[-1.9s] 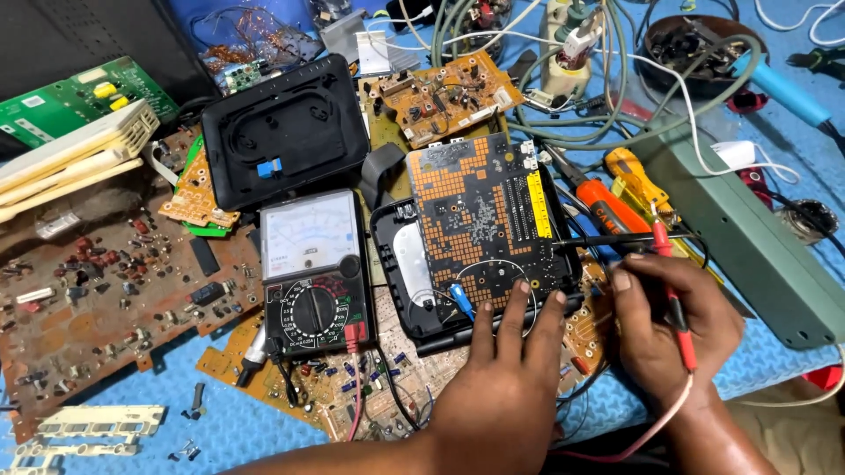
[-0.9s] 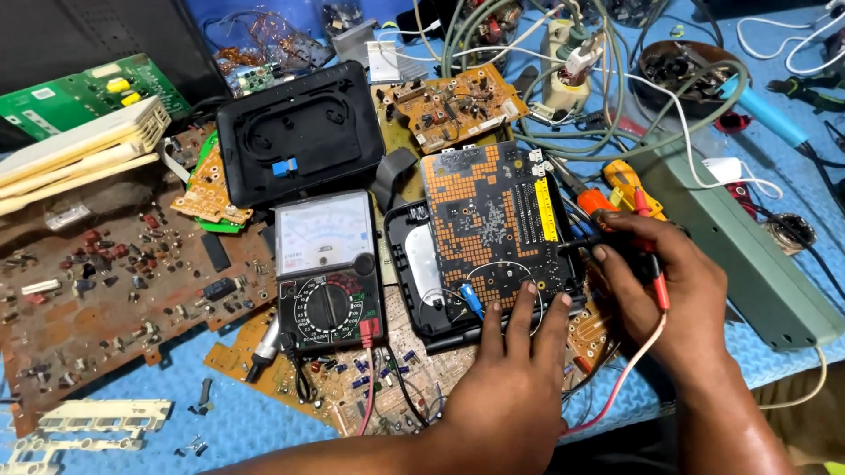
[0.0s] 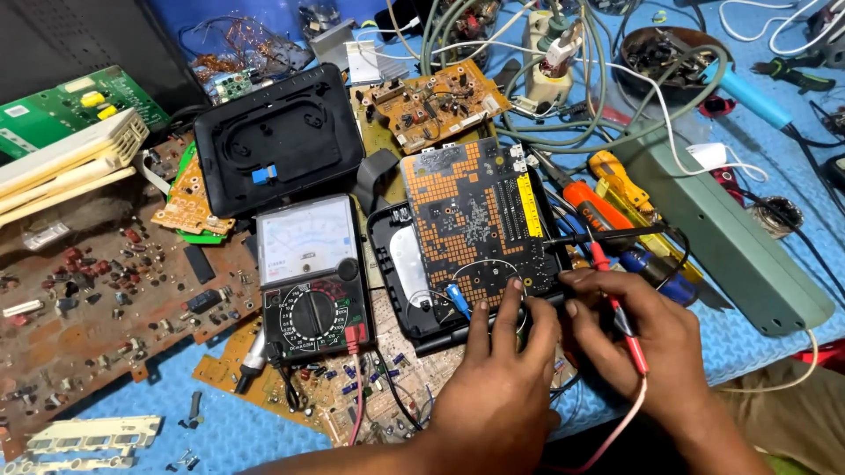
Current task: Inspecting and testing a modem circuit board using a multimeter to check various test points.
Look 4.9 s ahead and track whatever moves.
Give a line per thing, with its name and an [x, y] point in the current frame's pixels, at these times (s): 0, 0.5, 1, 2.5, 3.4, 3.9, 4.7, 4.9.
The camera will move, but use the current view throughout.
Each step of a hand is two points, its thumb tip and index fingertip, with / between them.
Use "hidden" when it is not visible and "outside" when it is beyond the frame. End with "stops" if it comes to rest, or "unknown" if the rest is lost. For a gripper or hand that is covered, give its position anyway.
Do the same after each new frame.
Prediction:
blue fiber connector with thin white cable: [458, 300] [445, 346] [449, 369] [465, 367] stops
left hand: [559, 416]/[553, 310] [562, 413]/[551, 307] [562, 411]/[550, 310] [560, 410]/[556, 309] [562, 374]/[558, 306] [575, 387]/[521, 315] [474, 327]/[443, 284] [472, 327]/[441, 282]
right hand: [573, 309]/[580, 286] [563, 304]/[569, 281] [564, 299]/[576, 283] [570, 306]/[577, 285] [573, 303]/[573, 269] [565, 294]/[567, 272] [563, 305]/[576, 288] [559, 306]/[570, 291]

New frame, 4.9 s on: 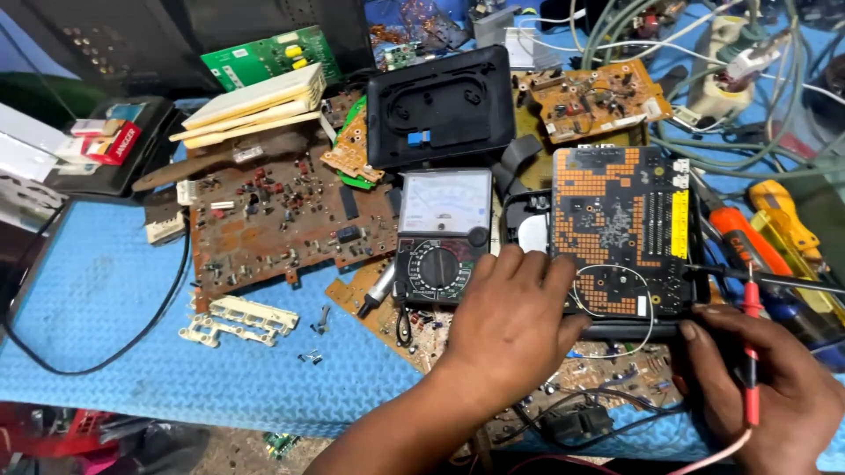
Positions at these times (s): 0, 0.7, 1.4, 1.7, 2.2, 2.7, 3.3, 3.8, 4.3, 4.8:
red multimeter probe: [751, 354] [748, 357] [757, 386] [759, 403] [753, 401] stops
right hand: [688, 327]/[706, 315] [690, 328]/[697, 319] [726, 355]/[759, 313] [721, 361]/[722, 339] [713, 361]/[714, 340] [712, 360]/[718, 335] [715, 363]/[715, 336] [709, 361]/[715, 341] [713, 365]/[713, 346] [710, 363]/[709, 344]

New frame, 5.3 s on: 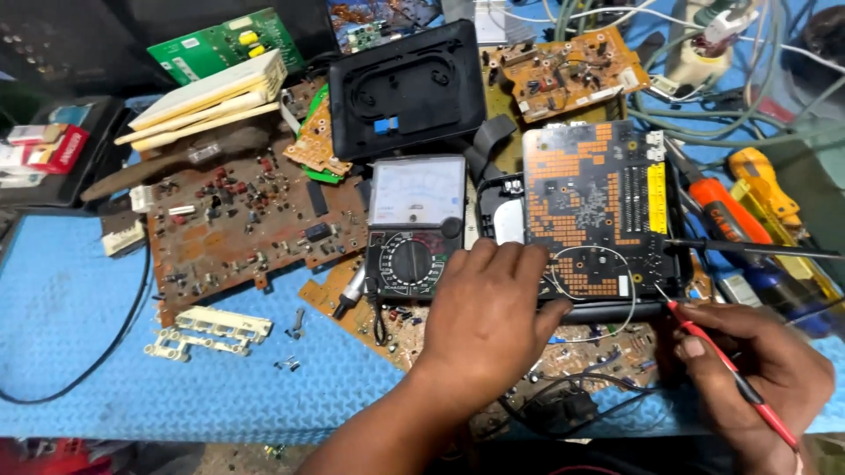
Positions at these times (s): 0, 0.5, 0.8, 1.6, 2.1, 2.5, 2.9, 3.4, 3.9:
right hand: [685, 331]/[693, 310] [697, 327]/[705, 306] [690, 321]/[697, 308] [688, 322]/[690, 307] [683, 321]/[689, 310] [678, 326]/[686, 305] [679, 329]/[687, 306] [686, 322]/[691, 303] [702, 318]/[712, 306]

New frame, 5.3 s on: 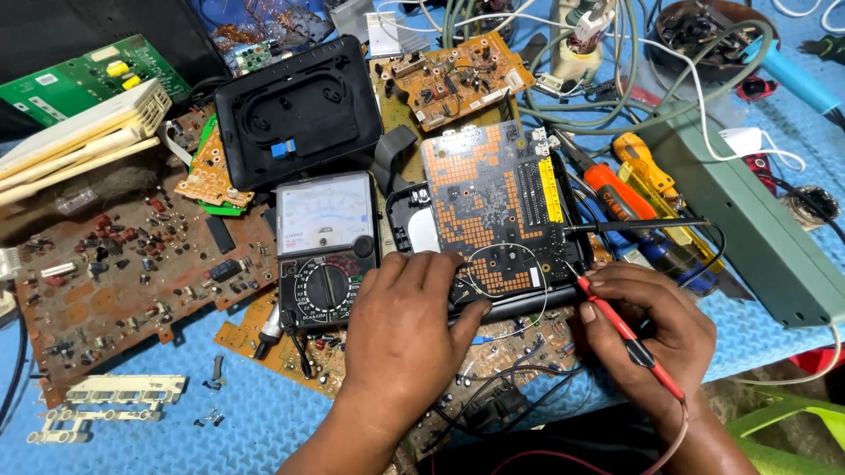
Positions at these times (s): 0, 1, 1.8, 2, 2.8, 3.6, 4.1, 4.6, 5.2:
red multimeter probe: [630, 338] [633, 340] [595, 326] [594, 326] [591, 328] [597, 330] [593, 326] [593, 327] [600, 328]
left hand: [487, 307]/[456, 262] [484, 307]/[457, 267] [484, 307]/[456, 270] [483, 306]/[457, 268] [488, 307]/[456, 276] [490, 308]/[459, 271] [486, 304]/[458, 272] [485, 305]/[473, 250] [488, 305]/[472, 249]
right hand: [585, 303]/[593, 290] [592, 305]/[606, 286] [558, 293]/[560, 280] [552, 295]/[557, 277] [552, 295]/[554, 279] [555, 298]/[561, 277] stops

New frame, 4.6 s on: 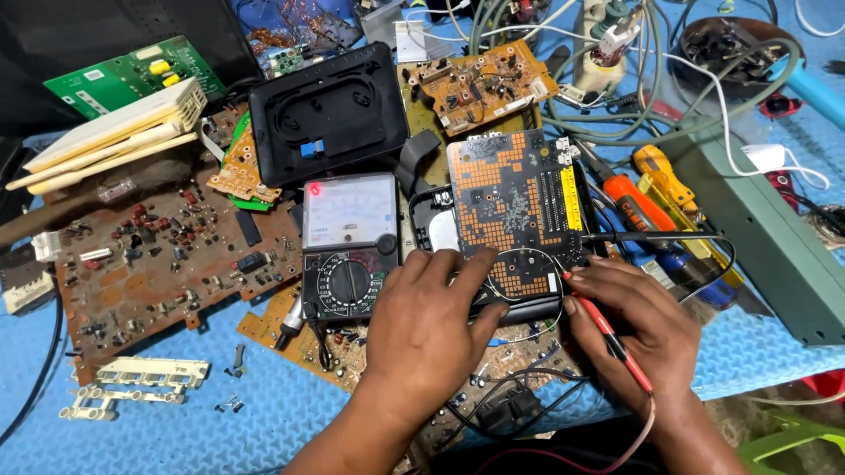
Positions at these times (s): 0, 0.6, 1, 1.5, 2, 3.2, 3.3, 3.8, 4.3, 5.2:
red multimeter probe: [607, 332] [615, 334] [625, 339] [621, 336] [617, 335] [619, 335] [619, 335] [633, 339] [629, 337] [625, 334]
right hand: [567, 299]/[573, 283] [572, 298]/[579, 284] [585, 302]/[592, 287] [579, 298]/[589, 285] [576, 297]/[585, 284] [576, 298]/[585, 285] [575, 297]/[585, 283] [590, 298]/[601, 284] stops

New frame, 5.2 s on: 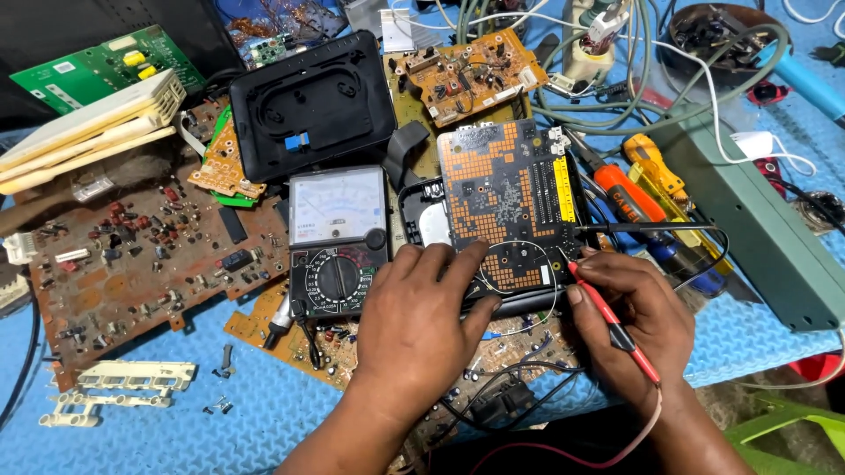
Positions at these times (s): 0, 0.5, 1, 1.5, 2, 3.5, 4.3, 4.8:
red multimeter probe: [614, 325] [614, 324] [612, 322] [622, 334] [613, 334] [583, 337] [589, 340] [589, 329]
right hand: [574, 286]/[587, 277] [574, 285]/[581, 274] [572, 287]/[581, 274] [580, 298]/[589, 282] [571, 300]/[583, 285] [540, 304]/[549, 293] [548, 307]/[556, 296] [545, 298]/[561, 284]

